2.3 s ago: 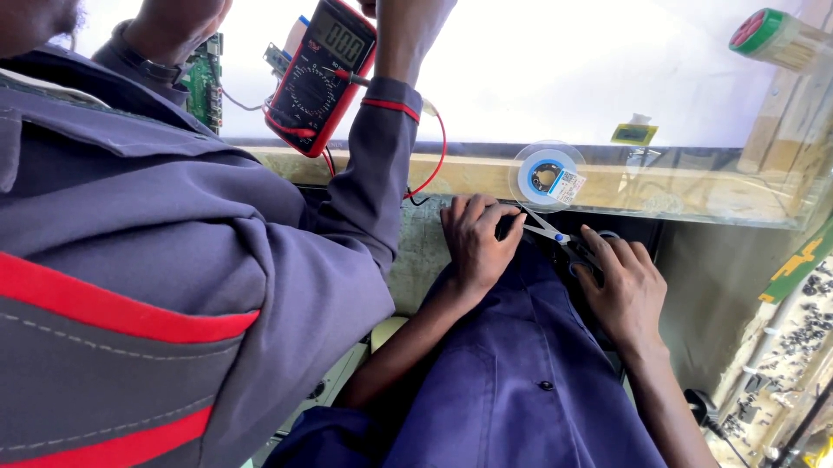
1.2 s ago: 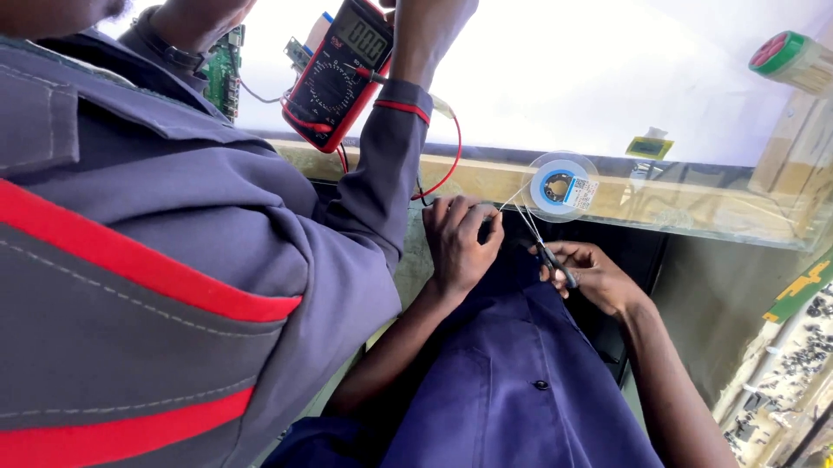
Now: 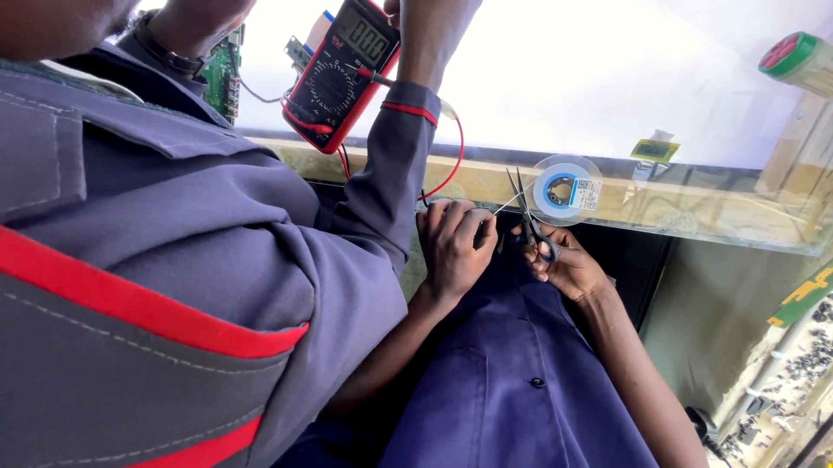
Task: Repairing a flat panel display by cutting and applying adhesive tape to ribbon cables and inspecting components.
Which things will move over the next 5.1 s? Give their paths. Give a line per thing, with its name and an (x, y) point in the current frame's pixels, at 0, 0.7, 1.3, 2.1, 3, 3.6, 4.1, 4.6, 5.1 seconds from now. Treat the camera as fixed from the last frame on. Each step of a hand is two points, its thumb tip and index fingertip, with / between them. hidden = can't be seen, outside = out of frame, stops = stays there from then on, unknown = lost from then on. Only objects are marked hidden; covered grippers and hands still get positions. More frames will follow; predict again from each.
scissors with blue and gray handles: (528, 218) (529, 218) (730, 224) (805, 165) (805, 165) (805, 165) (805, 165) (805, 165) hidden
thin strip of adhesive tape: (506, 204) (530, 213) (555, 223) (639, 183) (645, 192) (648, 191) (658, 192) (648, 150) (652, 145)
left hand: (488, 216)/(488, 220) (487, 215)/(487, 220) (540, 220)/(538, 233) (611, 173)/(601, 186) (622, 176)/(617, 183) (623, 177)/(622, 182) (630, 177)/(627, 177) (623, 135)/(627, 135) (618, 131)/(627, 136)
right hand: (539, 246)/(522, 235) (539, 245)/(520, 234) (702, 253)/(737, 225) (704, 210)/(715, 211) (662, 207)/(666, 206) (666, 203)/(668, 204) (681, 195)/(688, 197) (674, 163)/(676, 170) (681, 157)/(680, 164)

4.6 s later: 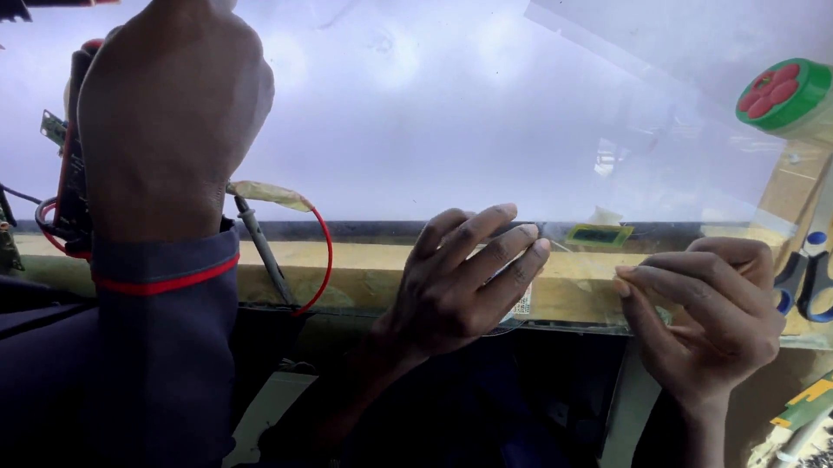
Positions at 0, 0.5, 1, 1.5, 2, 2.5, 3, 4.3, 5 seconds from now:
thin strip of adhesive tape: (581, 257) (587, 245) (589, 240) stops
left hand: (537, 245)/(543, 249) (530, 237)/(545, 241) (533, 232)/(543, 234) (533, 232)/(550, 232) (535, 229)/(549, 230) (536, 229)/(550, 230) (538, 229)/(554, 230) (541, 232)/(553, 230) (544, 231)/(556, 228)
right hand: (624, 267)/(629, 277) (633, 253)/(633, 263) (634, 244)/(638, 256) (636, 253)/(637, 255) (638, 259)/(638, 254) stops

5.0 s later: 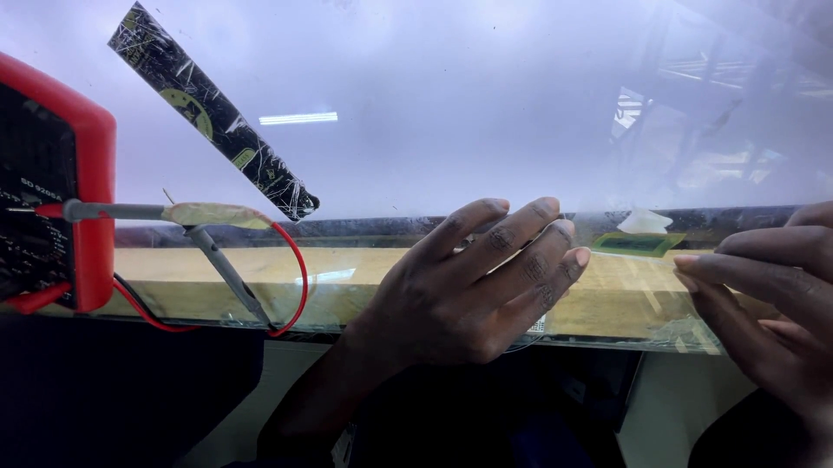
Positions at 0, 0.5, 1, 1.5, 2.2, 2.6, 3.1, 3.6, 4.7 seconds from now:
right hand: (689, 271)/(687, 262) (690, 275)/(686, 260) (693, 282)/(685, 262) (698, 288)/(685, 261) (692, 278)/(688, 264) stops

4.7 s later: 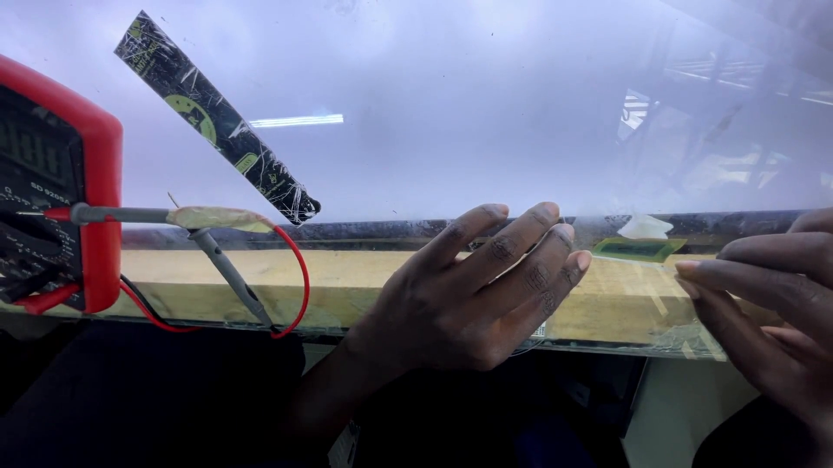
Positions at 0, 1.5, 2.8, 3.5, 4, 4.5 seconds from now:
left hand: (574, 261)/(582, 258) (590, 257)/(519, 344) (559, 261)/(584, 258) (538, 265)/(592, 261) (547, 277)/(604, 267) (564, 270)/(608, 261)

